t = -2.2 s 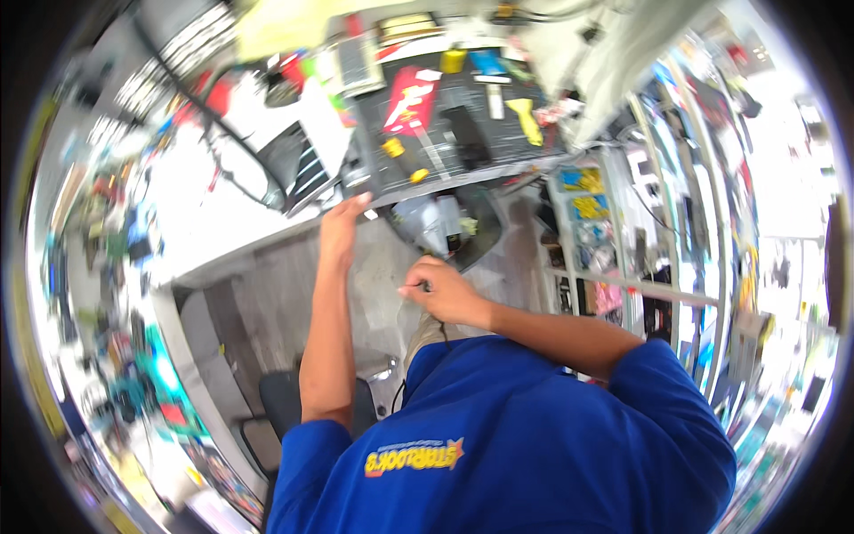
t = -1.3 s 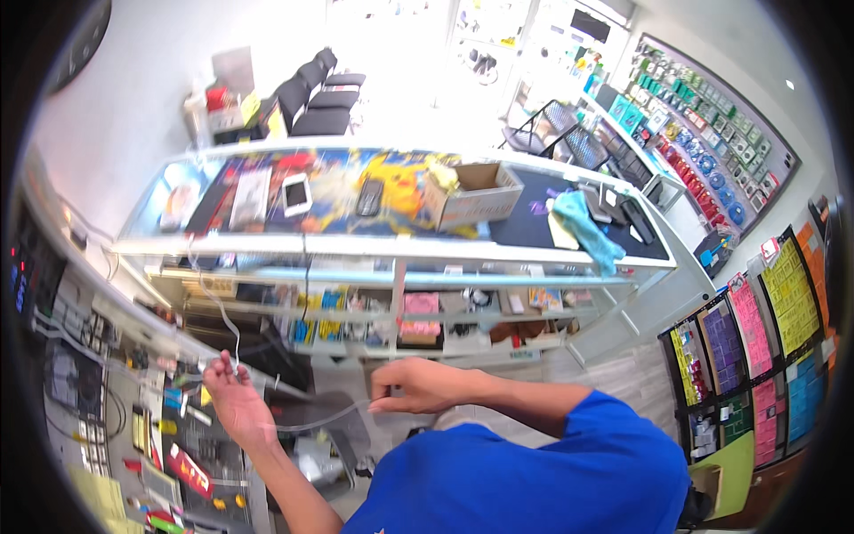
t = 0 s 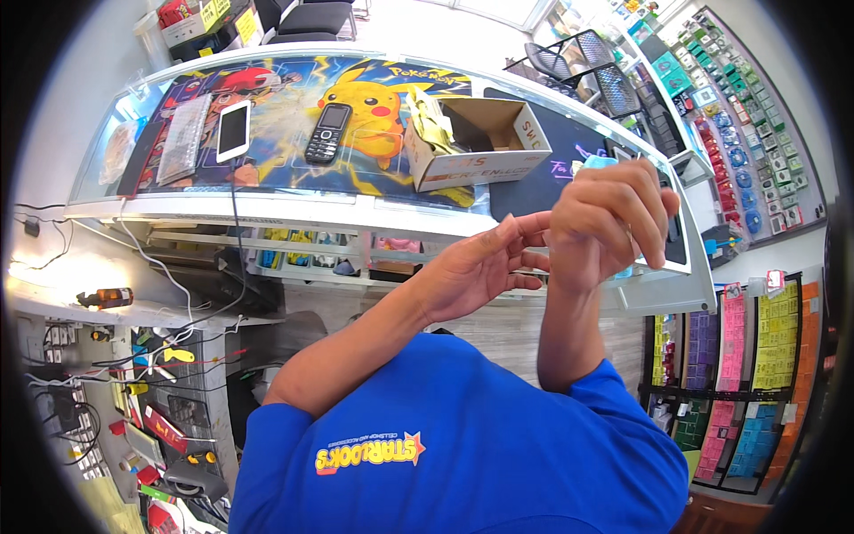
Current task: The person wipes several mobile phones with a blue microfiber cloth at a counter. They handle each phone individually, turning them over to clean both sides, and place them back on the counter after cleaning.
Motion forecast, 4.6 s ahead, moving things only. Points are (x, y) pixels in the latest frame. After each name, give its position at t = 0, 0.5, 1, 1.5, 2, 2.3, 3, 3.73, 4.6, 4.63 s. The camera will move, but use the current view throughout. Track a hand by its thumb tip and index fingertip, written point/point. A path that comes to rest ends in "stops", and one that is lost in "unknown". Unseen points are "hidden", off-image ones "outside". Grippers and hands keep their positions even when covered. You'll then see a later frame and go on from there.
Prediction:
strip of clear tape: hidden hidden hidden hidden hidden (459, 234) (462, 221) (465, 211) (478, 192) (477, 192)
left hand: (509, 216)/(558, 219) (596, 291)/(630, 264) (608, 317)/(647, 265) (595, 298)/(600, 272) (512, 226)/(513, 206) (381, 198)/(379, 186) (401, 128)/(395, 113) (444, 188)/(408, 137) (452, 203)/(409, 137) (451, 202)/(410, 138)
right hand: (681, 195)/(656, 226) (739, 351)/(709, 342) (738, 290)/(707, 304) (728, 251)/(700, 280) (688, 324)/(674, 310) (532, 266)/(555, 262) (483, 248)/(512, 255) (496, 236)/(519, 240) (512, 192)/(530, 191) (512, 192)/(530, 191)

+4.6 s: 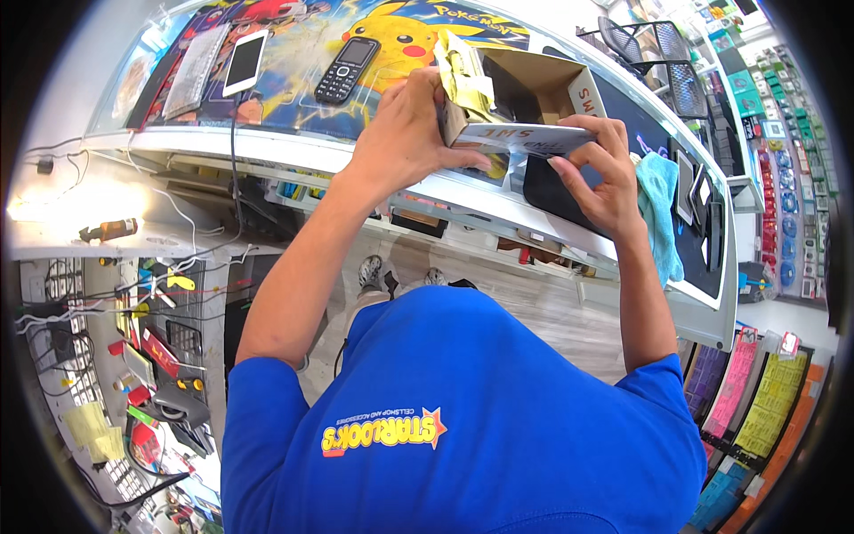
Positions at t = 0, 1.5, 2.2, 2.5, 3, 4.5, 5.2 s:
open white cardboard box marked JMS: (518, 100) (515, 96) (514, 91) (512, 88) (509, 88) stops
strip of clear tape: (514, 158) (515, 139) (498, 138) (506, 135) (518, 132) stops
left hand: (482, 162)/(444, 81) (472, 151)/(426, 83) (473, 147)/(425, 85) (474, 145)/(429, 88) (473, 144)/(426, 89) (468, 145)/(427, 89) (467, 145)/(430, 97)
right hand: (555, 167)/(576, 170) (565, 131)/(584, 99) (515, 137)/(541, 106) (494, 129)/(530, 107) (572, 126)/(563, 102) (579, 126)/(573, 126) (595, 138)/(597, 121)

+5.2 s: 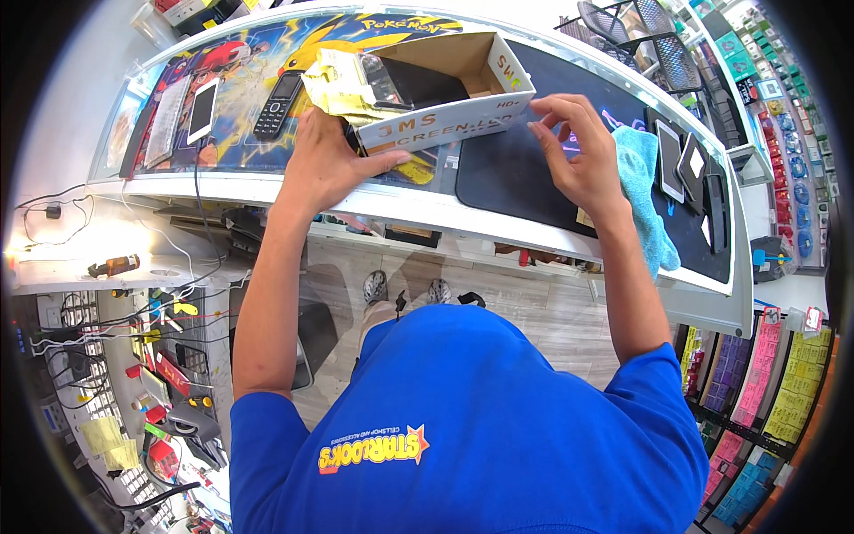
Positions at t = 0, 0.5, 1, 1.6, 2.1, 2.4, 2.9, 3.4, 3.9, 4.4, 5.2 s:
open white cardboard box marked JMS: (430, 92) (431, 93) (436, 92) (435, 92) (438, 93) (438, 93) (478, 72) (476, 71) (478, 72) (480, 72) (462, 72)
strip of clear tape: (460, 139) (460, 138) (462, 139) (482, 133) (485, 130) (499, 128) (499, 141) (496, 127) (495, 130) (500, 133) (487, 131)
left hand: (402, 160)/(366, 117) (400, 160)/(365, 119) (401, 161)/(364, 119) (401, 161)/(365, 119) (390, 166)/(336, 116) (463, 158)/(472, 133) (472, 130)/(473, 120) (473, 129)/(472, 120) (468, 133)/(471, 125) (476, 129)/(475, 117) (477, 142)/(498, 86)
right hand: (536, 125)/(533, 106) (553, 112)/(534, 126) (527, 106)/(517, 138) (523, 138)/(533, 152) (522, 140)/(531, 149) (526, 123)/(529, 148) (523, 142)/(529, 123) (512, 121)/(519, 134) (509, 121)/(524, 143) (510, 161)/(533, 106) (513, 134)/(524, 135)

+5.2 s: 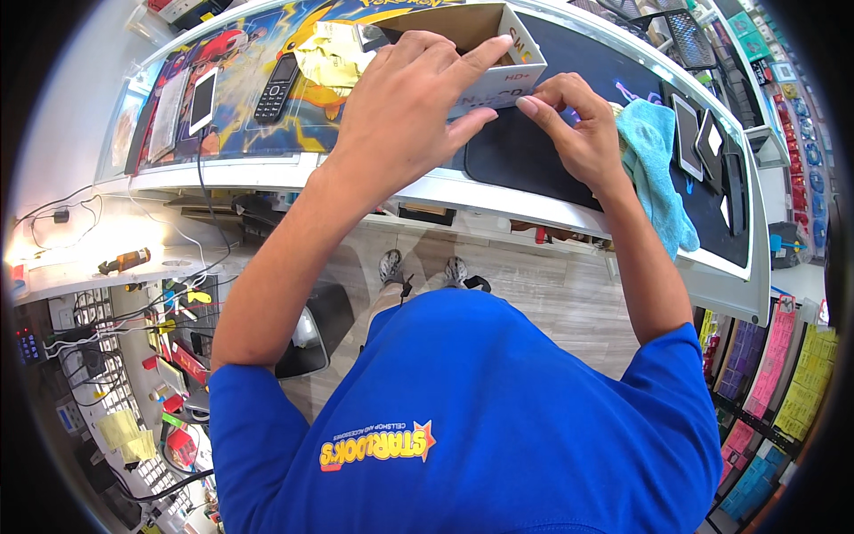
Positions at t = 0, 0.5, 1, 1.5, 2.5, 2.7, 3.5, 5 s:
open white cardboard box marked JMS: (463, 43) (473, 47) (473, 39) (459, 45) (445, 52) stops
strip of clear tape: (494, 103) (495, 101) (482, 97) (474, 97) hidden hidden hidden hidden
strip of clear tape: hidden hidden hidden hidden hidden hidden (225, 425) (288, 215)
left hand: (483, 114)/(502, 54) (475, 93)/(467, 74) (476, 74)/(466, 67) (439, 86)/(475, 56) (271, 293)/(274, 280) (268, 345)/(273, 334) (241, 439)/(243, 426) (224, 163)/(238, 145)
right hand: (521, 105)/(533, 107) (519, 96)/(543, 100) (497, 92)/(513, 37) (504, 94)/(505, 57) (288, 229)/(280, 191) (243, 357)/(242, 344) (221, 427)/(228, 424) (325, 277)/(355, 273)

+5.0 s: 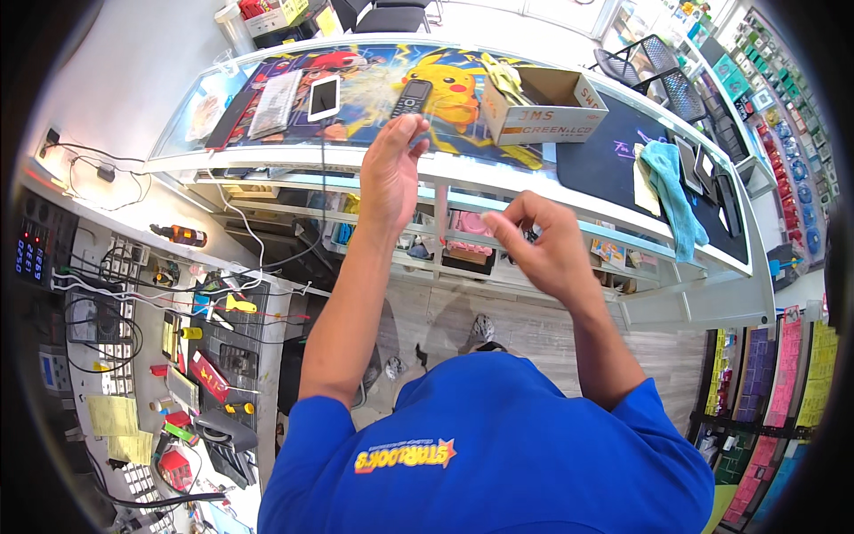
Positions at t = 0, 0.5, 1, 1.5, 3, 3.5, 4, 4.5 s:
open white cardboard box marked JMS: (544, 107) (544, 107) (544, 107) (548, 109) (554, 118) (552, 127) (555, 123) (556, 121)
strip of clear tape: (454, 178) (496, 150) (502, 154) (512, 160) (552, 152) (549, 156) (551, 145) (544, 138)
left hand: (396, 128)/(407, 120) (462, 119)/(457, 116) (475, 125)/(470, 115) (490, 133)/(481, 91) (580, 128)/(561, 66) (560, 121)/(557, 61) stops
right hand: (484, 225)/(500, 231) (528, 180)/(544, 188) (526, 186)/(543, 196) (529, 183)/(549, 192) (552, 175)/(575, 178) (559, 152)/(575, 159) (540, 163)/(583, 162) (534, 154)/(572, 160)

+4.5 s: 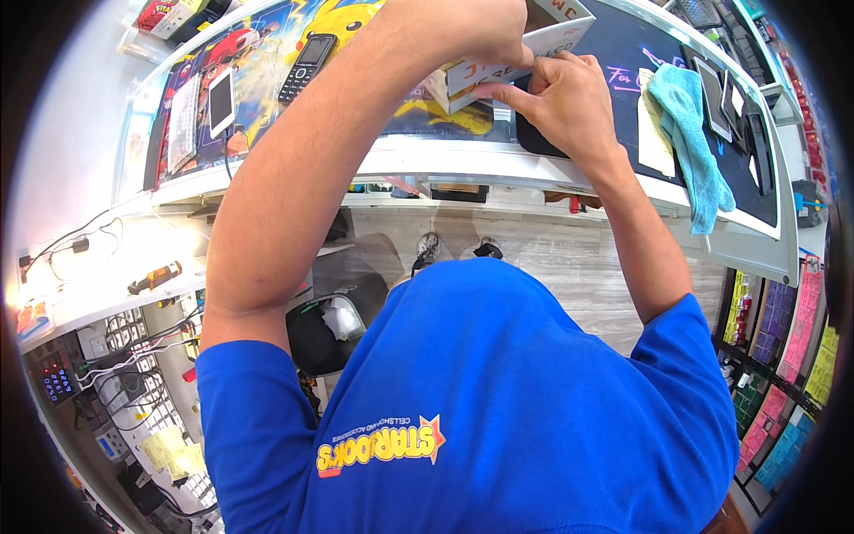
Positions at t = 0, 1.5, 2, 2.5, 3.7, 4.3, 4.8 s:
open white cardboard box marked JMS: (504, 56) (507, 54) (516, 45) (508, 36) (371, 151) stops
strip of clear tape: hidden hidden hidden hidden hidden (268, 424) (297, 418)
left hand: (518, 55)/outside (558, 63)/outside (544, 52)/outside (541, 56)/outside (325, 388)/(322, 380) (284, 435)/(286, 421) (283, 419)/(285, 409)
right hand: (484, 103)/(542, 104) (470, 98)/(530, 109) (435, 99)/(470, 116) (474, 81)/(490, 91) (308, 392)/(311, 379) (262, 423)/(268, 421) (306, 426)/(314, 418)

